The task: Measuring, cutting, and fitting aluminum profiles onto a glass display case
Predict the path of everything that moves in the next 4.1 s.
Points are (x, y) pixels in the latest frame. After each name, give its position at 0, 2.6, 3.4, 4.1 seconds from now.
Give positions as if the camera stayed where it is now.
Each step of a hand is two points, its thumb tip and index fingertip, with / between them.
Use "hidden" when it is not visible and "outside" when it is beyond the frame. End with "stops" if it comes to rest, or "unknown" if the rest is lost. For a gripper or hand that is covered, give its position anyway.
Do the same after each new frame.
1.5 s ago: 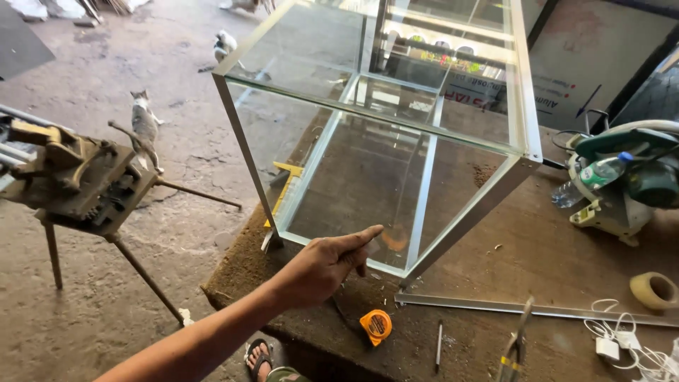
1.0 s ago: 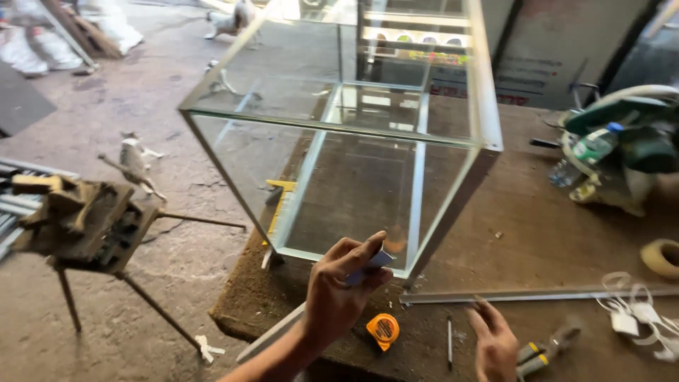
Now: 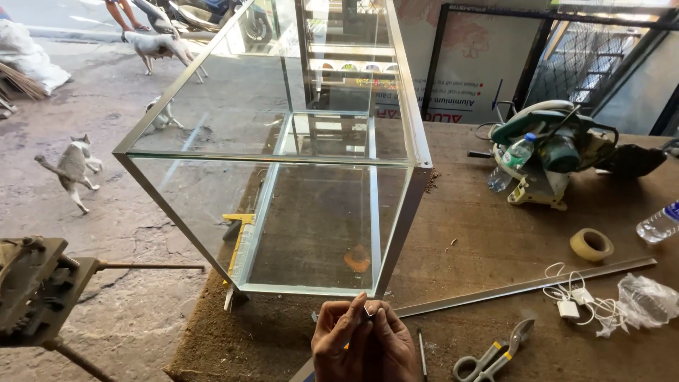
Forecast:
short aluminum angle profile: (363, 322) (81, 380) (66, 340) (7, 358)
left hand: (368, 321)/(363, 296) (79, 367)/(88, 377) (70, 356)/(57, 319) (16, 381)/(26, 344)
right hand: (380, 312)/(369, 313) (81, 363)/(86, 374) (96, 304)/(93, 307) outside/(3, 311)

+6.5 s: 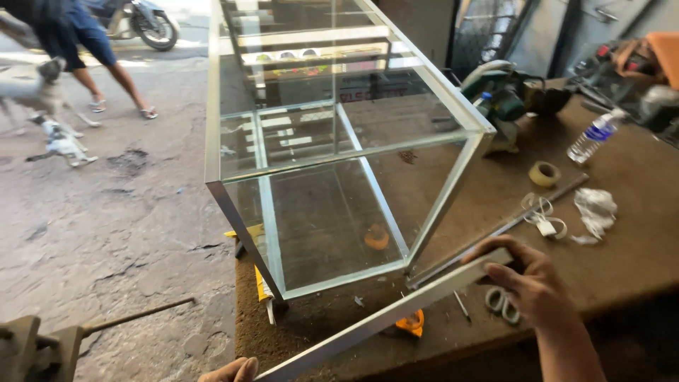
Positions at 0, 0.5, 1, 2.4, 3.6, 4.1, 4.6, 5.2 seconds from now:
short aluminum angle profile: (382, 319) (414, 202) (391, 148) (368, 150) (368, 151) (372, 151) (390, 147) (360, 152)
right hand: (488, 271)/(479, 256) (534, 181)/(518, 184) (512, 142)/(518, 190) (484, 134)/(495, 114) (473, 142)/(499, 115) (320, 170)/(310, 155) (320, 162)/(317, 161) (321, 176)/(314, 155)

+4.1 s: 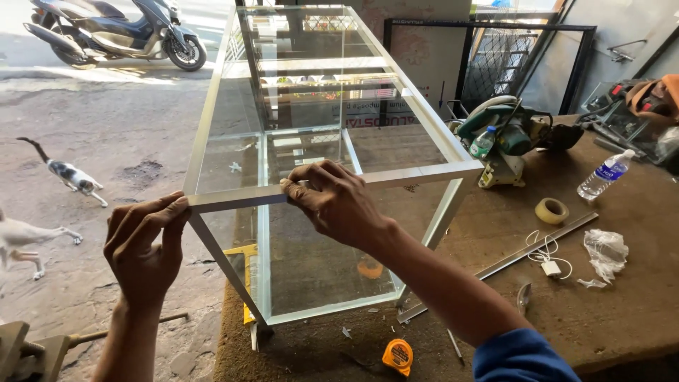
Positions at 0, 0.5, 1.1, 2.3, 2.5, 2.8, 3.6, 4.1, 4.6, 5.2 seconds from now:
short aluminum angle profile: (345, 183) (360, 181) (328, 184) (291, 322) outside outside outside (293, 368) (309, 360) (323, 251)
left hand: (186, 205)/(188, 205) (186, 208)/(172, 207) (184, 217)/(162, 206) (296, 336)/(296, 324) (297, 364)/(291, 329) (295, 367)/(283, 338) outside (294, 374)/outside (315, 363)/(324, 368) (207, 255)/(168, 234)
right hand: (293, 198)/(284, 183) (293, 191)/(290, 189) (293, 204)/(287, 184) (290, 311)/(290, 316) outside/(275, 347) unknown

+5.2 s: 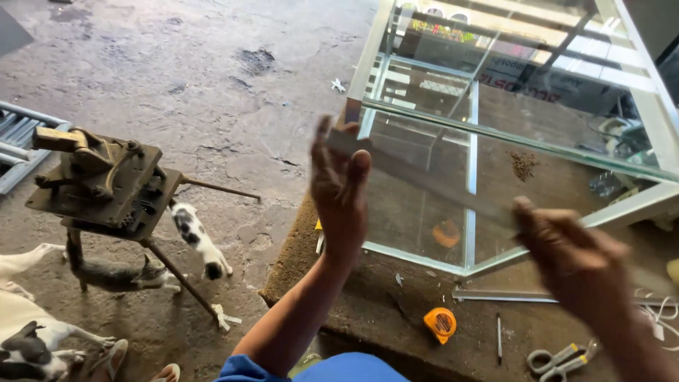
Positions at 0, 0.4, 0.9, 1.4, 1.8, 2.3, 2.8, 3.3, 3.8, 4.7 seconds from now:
short aluminum angle profile: (467, 198) (500, 146) (512, 126) (584, 151) (503, 139) (501, 137) (501, 134) (514, 136) (498, 142) (523, 144)
left hand: (364, 154)/(327, 120) (354, 115)/(347, 104) (335, 127)/(326, 109) (458, 168)/(474, 134) (405, 107)/(432, 92) (348, 122)/(330, 97) (348, 116)/(341, 102) (355, 107)/(352, 98) (348, 112)/(342, 102) (346, 121)/(317, 95)
right hand: (535, 223)/(520, 205) (551, 162)/(549, 135) (581, 148)/(578, 131) (521, 249)/(507, 197) (531, 161)/(537, 127) (539, 153)/(539, 122) (547, 150)/(539, 128) (542, 154)/(539, 138) (534, 157)/(534, 145) (531, 150)/(537, 141)

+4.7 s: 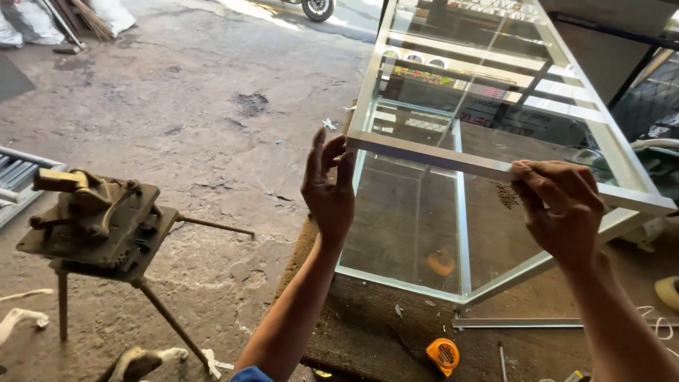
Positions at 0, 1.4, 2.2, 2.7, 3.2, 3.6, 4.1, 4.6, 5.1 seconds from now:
short aluminum angle profile: (504, 171) (579, 365) outside outside outside outside outside (612, 377) (555, 363)
left hand: (348, 154)/(322, 131) outside/(537, 360) outside outside outside outside outside outside/(631, 352) (569, 379)/(559, 344)
right hand: (511, 176)/(516, 169) (642, 355)/(647, 359) outside outside outside outside outside (652, 367)/(639, 365) (583, 362)/(568, 357)

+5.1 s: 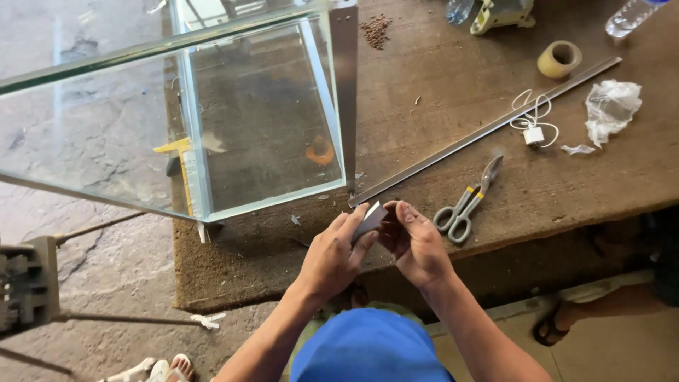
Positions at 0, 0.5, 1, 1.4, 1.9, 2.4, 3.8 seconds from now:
short aluminum angle profile: (364, 226) (264, 227) (166, 225) (98, 132) (23, 97) (62, 78) (61, 85)
left hand: (376, 236)/(369, 203) (257, 264)/(288, 216) outside outside outside outside outside
right hand: (401, 206)/(389, 207) (322, 285)/(319, 222) (312, 231)/(299, 233) (276, 154)/(218, 103) (172, 94)/(103, 49) (219, 74)/(154, 29) (200, 75)/(149, 38)

